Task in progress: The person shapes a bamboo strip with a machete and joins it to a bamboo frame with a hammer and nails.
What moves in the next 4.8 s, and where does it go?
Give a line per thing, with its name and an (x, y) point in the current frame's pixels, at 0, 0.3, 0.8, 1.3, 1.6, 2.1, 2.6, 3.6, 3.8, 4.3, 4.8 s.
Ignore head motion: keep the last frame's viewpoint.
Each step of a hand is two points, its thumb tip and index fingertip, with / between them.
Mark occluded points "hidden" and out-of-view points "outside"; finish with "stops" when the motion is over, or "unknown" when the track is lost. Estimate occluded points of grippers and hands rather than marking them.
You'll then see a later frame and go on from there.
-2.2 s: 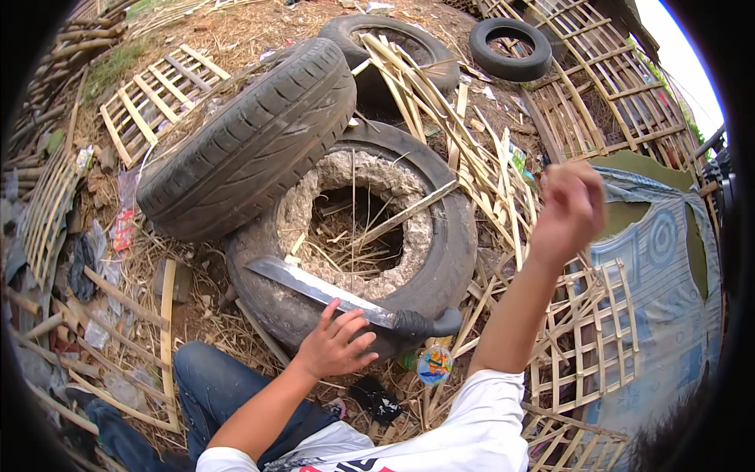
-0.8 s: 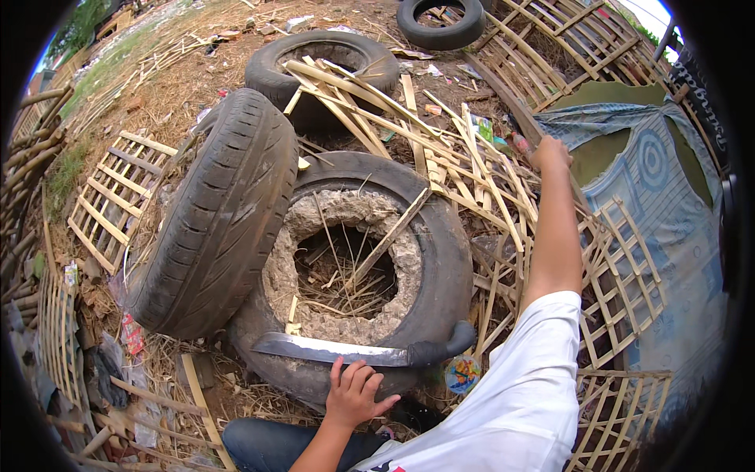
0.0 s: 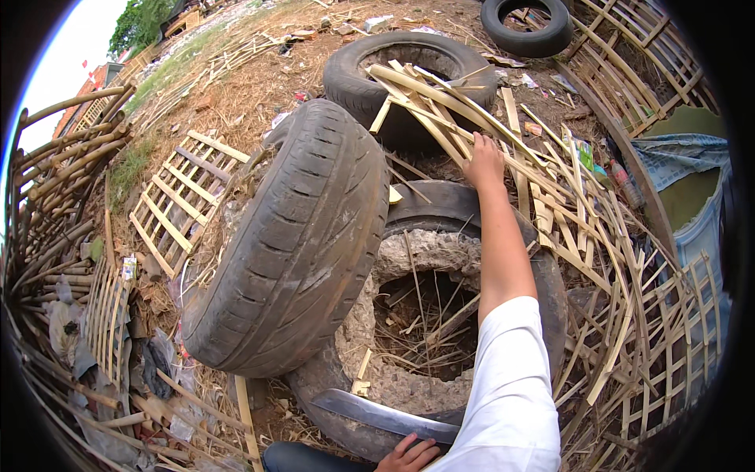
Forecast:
machete with black handle: (407, 422) (407, 422) (407, 422) (407, 422) (407, 422) (407, 422) (407, 422) (405, 426) (247, 443) (213, 427) (245, 469)
wide flat bamboo strip: (394, 195) (394, 195) (393, 179) (480, 162) (649, 201) outside outside (214, 467) (222, 468) outside (248, 465)
left hand: (420, 468)/(434, 452) outside/(438, 455) (425, 459)/(441, 445) (463, 458)/(446, 443) (438, 470)/(420, 454) outside outside outside outside outside outside
right hand: (469, 160)/(475, 136) (388, 141)/(392, 146) (397, 193)/(410, 180) (551, 156)/(555, 162) unknown

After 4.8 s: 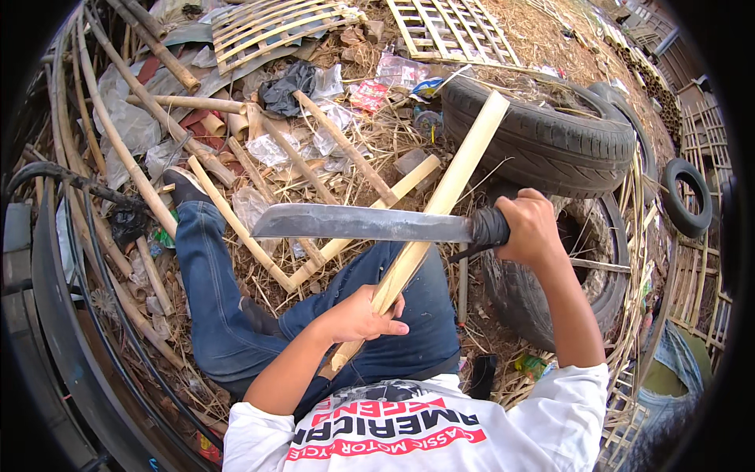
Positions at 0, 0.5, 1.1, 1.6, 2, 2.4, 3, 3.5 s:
machete with black handle: (401, 225) (385, 218) (559, 122) (559, 272) stops
wide flat bamboo strip: (429, 222) (417, 221) (378, 229) (314, 206) (318, 217) (315, 228) (289, 233) (283, 231)
black smartphone: (483, 375) (483, 375) (483, 375) (483, 375) (483, 372) (472, 370) (502, 354) (503, 348)
left hand: (405, 332)/(392, 315) (390, 333)/(391, 312) (357, 335)/(361, 312) (299, 303)/(308, 275) (300, 302)/(307, 275) (302, 303)/(308, 277) (282, 301)/(290, 276) (276, 301)/(285, 274)
right hand: (502, 233)/(505, 214) (488, 254)/(491, 229) (576, 201)/(585, 191) (570, 339)/(583, 325) (480, 386)/(498, 376) (462, 389)/(491, 374) (484, 372)/(522, 355) (482, 368)/(524, 347)

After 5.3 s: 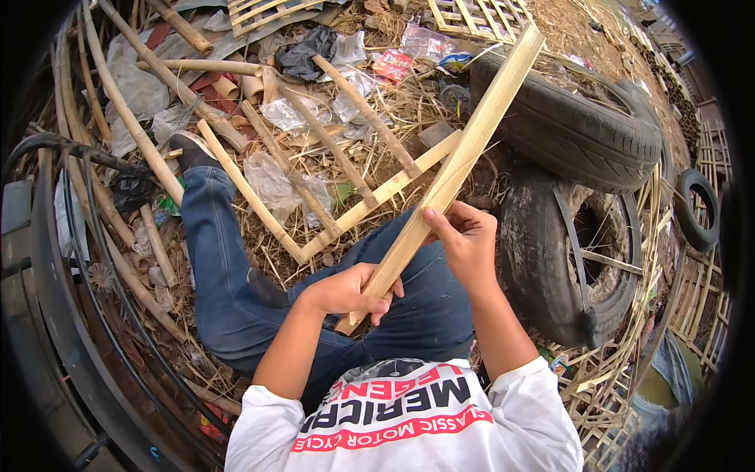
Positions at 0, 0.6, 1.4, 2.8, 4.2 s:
machete with black handle: (578, 260) (575, 262) (432, 225) (568, 112) (553, 163)
wide flat bamboo strip: (446, 186) (461, 178) (490, 210) (473, 213) (377, 207)
left hand: (391, 315)/(397, 295) (414, 299)/(402, 299) (427, 334)/(418, 316) (382, 336)/(383, 319) (332, 278)/(335, 227)
right hand: (426, 211)/(423, 209) (575, 338)/(594, 313) (533, 271)/(539, 237) (605, 201)/(615, 183) (485, 296)/(502, 274)

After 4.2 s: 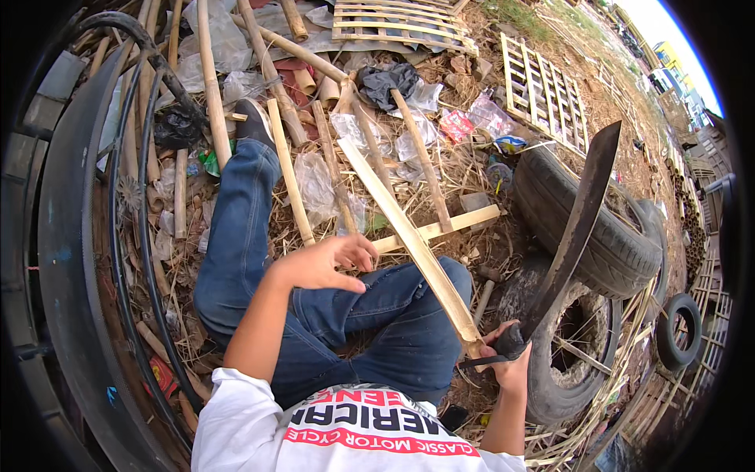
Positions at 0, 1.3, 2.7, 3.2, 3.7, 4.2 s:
machete with black handle: (566, 257) (501, 250) (606, 226) (555, 229) (426, 291) (421, 294)
wide flat bamboo strip: (415, 245) (457, 256) (482, 288) (479, 242) (510, 268) (495, 248)
left hand: (359, 291)/(376, 249) (400, 309)/(382, 292) (391, 350)/(375, 335) (406, 345)/(391, 321) (403, 371)/(405, 340) (383, 367)/(399, 349)
right hand: (481, 349)/(499, 335) (541, 335)/(554, 312) (600, 300)/(612, 296) (544, 321)/(560, 311) (498, 342)/(513, 317) (496, 332)/(508, 307)

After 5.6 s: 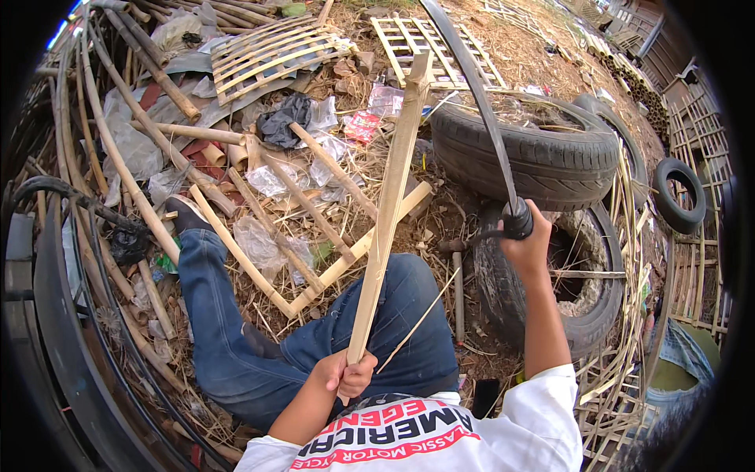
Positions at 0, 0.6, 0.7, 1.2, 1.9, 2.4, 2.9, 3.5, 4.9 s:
machete with black handle: (493, 132) (391, 282) (395, 271) (439, 173) (425, 239) (495, 131) (538, 147) (407, 235) (437, 212)
wide flat bamboo strip: (386, 218) (425, 227) (427, 225) (412, 237) (432, 244) (447, 247) (447, 239) (444, 237) (457, 247)
left hand: (323, 386)/(347, 368) (392, 385)/(369, 357) (396, 383)/(373, 354) (376, 386)/(366, 359) (378, 387)/(366, 360) (390, 387)/(375, 362) (394, 378)/(370, 358) (413, 372)/(385, 356) (406, 380)/(381, 367)
right hand: (500, 225)/(509, 210) (484, 279)/(481, 255) (491, 272)/(488, 246) (508, 245)/(514, 219) (521, 229)/(525, 210) (544, 206)/(552, 188) (518, 247)/(521, 236) (500, 264)/(499, 238) (523, 242)/(532, 219)

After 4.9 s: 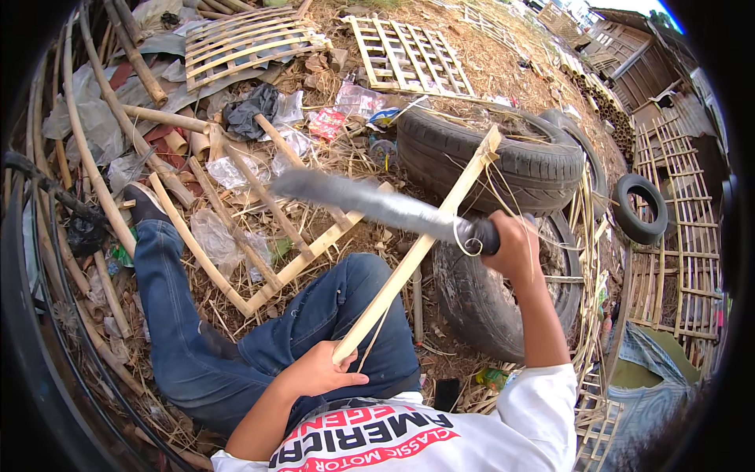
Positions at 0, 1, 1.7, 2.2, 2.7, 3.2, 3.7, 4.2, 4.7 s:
machete with black handle: (401, 212) (393, 227) (448, 150) (466, 152) (531, 160) (449, 207) (495, 246) (476, 282) (403, 231)
wide flat bamboo strip: (421, 248) (402, 232) (409, 251) (427, 265) (438, 269) (436, 271) (411, 321) (435, 271) (387, 234)
left hand: (371, 381)/(345, 367) (374, 386)/(361, 367) (352, 400)/(342, 382) (363, 398)/(346, 377) (361, 406)/(350, 383) (363, 404)/(350, 386) (315, 382)/(350, 339) (260, 378)/(361, 248) outside/(318, 204)
right hand: (486, 245)/(496, 224) (478, 285)/(485, 257) (502, 231)/(510, 210) (522, 212)/(531, 191) (535, 246)/(545, 234) (509, 270)/(520, 253) (491, 325)/(499, 319) (460, 348)/(464, 344) (410, 300)/(414, 292)

